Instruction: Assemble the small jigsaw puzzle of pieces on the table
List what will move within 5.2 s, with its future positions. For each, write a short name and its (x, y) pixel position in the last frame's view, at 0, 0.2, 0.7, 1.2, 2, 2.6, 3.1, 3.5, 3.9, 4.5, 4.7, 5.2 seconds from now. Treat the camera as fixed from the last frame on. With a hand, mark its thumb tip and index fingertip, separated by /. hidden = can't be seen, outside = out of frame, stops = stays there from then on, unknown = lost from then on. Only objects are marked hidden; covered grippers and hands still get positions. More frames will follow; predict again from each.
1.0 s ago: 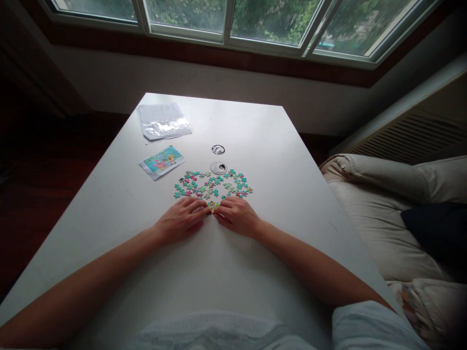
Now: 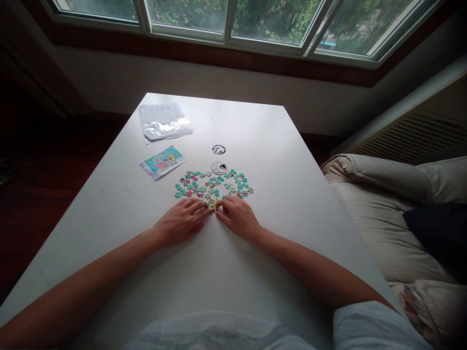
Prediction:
yellow patterned puzzle piece: (215, 207) (215, 205) (215, 205) (215, 204) (216, 206) (221, 207) (219, 206) (219, 206) (219, 207) (221, 207) (221, 208) (222, 215)
left hand: (202, 222)/(212, 212) (203, 223)/(212, 213) (205, 226)/(214, 213) (206, 228)/(215, 213) (207, 230)/(214, 215) (207, 228)/(214, 216) stops
right hand: (218, 213)/(217, 209) (216, 213)/(217, 211) (217, 211)/(217, 206) (215, 210)/(218, 208) (219, 207)/(219, 207) (225, 209)/(222, 207) (219, 209)/(218, 207) (222, 210)/(221, 209) (217, 210)/(214, 203) (216, 213)/(216, 206) (217, 213)/(217, 207) (222, 204)/(214, 203)

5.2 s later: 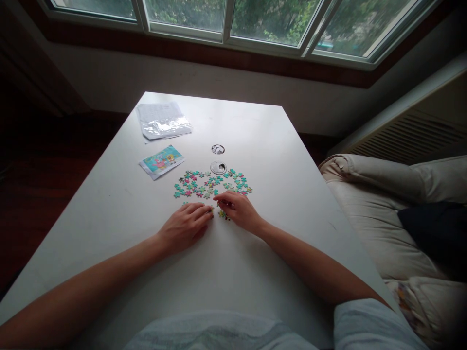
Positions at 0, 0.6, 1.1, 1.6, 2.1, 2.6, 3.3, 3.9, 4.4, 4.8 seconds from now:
yellow-green puzzle piece: (215, 201) (214, 201) (216, 201) (213, 205) (214, 206) (214, 207) (215, 207) (214, 207) (221, 210) (220, 209)
right hand: (222, 204)/(214, 202) (219, 204)/(212, 200) (217, 203)/(216, 202) (215, 205)/(215, 206) (213, 205)/(216, 205) (215, 210)/(215, 207) (219, 210)/(215, 212) (219, 215)/(213, 217) (223, 214)/(224, 213) (222, 212)/(222, 210)

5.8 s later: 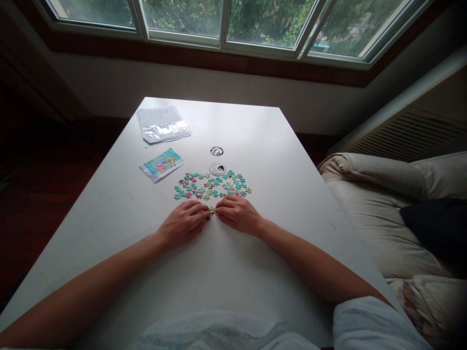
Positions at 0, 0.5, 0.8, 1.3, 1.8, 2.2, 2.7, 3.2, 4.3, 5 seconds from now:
yellow patterned puzzle piece: (224, 216) (224, 216) (224, 216) (226, 214) (223, 213) (219, 217) (215, 210) stops
right hand: (219, 215)/(216, 216) (220, 216)/(216, 217) (225, 208)/(227, 210) (225, 213)/(226, 213) (225, 216)/(222, 213) (222, 221)/(219, 218) (218, 212)/(216, 211) (217, 214)/(215, 214) (222, 212)/(216, 213) (223, 212)/(215, 213)

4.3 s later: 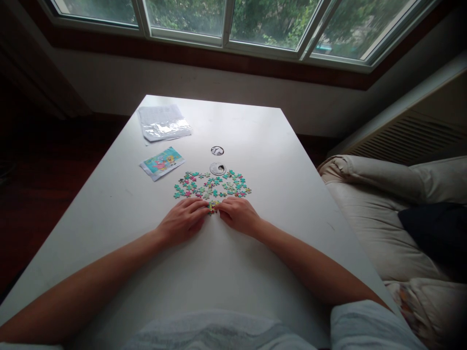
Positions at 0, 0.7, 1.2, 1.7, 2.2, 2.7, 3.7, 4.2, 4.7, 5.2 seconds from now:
yellow-green puzzle piece: hidden hidden hidden hidden (225, 196) (223, 201) (221, 201) (217, 203) stops
right hand: (221, 211)/(215, 212) (222, 211)/(215, 212) (221, 213)/(215, 214) (226, 197)/(223, 196) (224, 198)/(224, 195) (229, 198)/(221, 199) (221, 205)/(222, 201) (218, 212)/(217, 206) (216, 210)/(216, 205) (217, 208)/(216, 203)

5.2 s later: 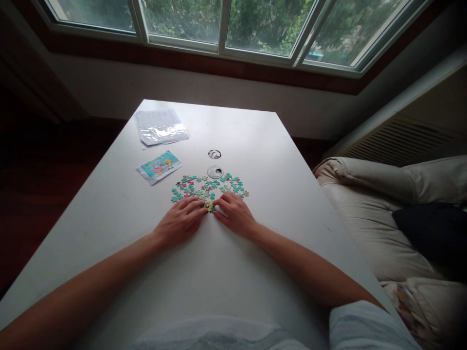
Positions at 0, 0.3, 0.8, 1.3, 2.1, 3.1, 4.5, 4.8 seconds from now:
left hand: (198, 220)/(210, 211) (198, 220)/(210, 211) (198, 220)/(210, 210) (198, 220)/(211, 211) (198, 220)/(210, 213) (199, 220)/(210, 211) (193, 212)/(197, 206) (193, 211)/(193, 213)
right hand: (214, 211)/(214, 207) (217, 210)/(214, 211) (218, 213)/(210, 210) (217, 216)/(212, 212) (217, 220)/(213, 218) (218, 214)/(215, 212) stops

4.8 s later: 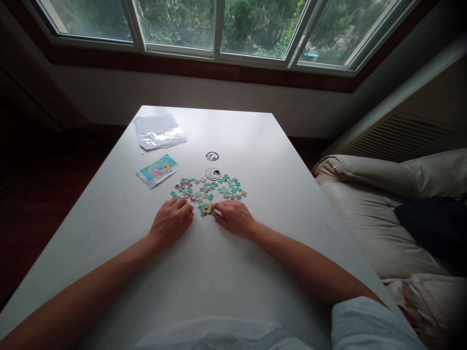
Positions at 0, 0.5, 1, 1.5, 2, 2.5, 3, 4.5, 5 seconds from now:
dark patterned puzzle piece: (177, 188) (177, 188) (177, 188) (178, 184) (178, 186) (191, 188) (209, 202) (210, 206) (206, 212)
left hand: (192, 212)/(191, 214) (184, 205)/(188, 202) (175, 187)/(176, 183) (177, 186)/(180, 183) (178, 187)/(177, 186) (192, 191)/(190, 190) (210, 205)/(208, 200) (210, 208)/(205, 206) (197, 205)/(200, 207)
right hand: (215, 215)/(214, 212) (216, 213)/(215, 212) (217, 213)/(215, 211) (217, 213)/(215, 212) (217, 213)/(214, 211) (216, 211)/(215, 211) (210, 212)/(211, 213) (210, 214)/(209, 207) (208, 222)/(207, 215)

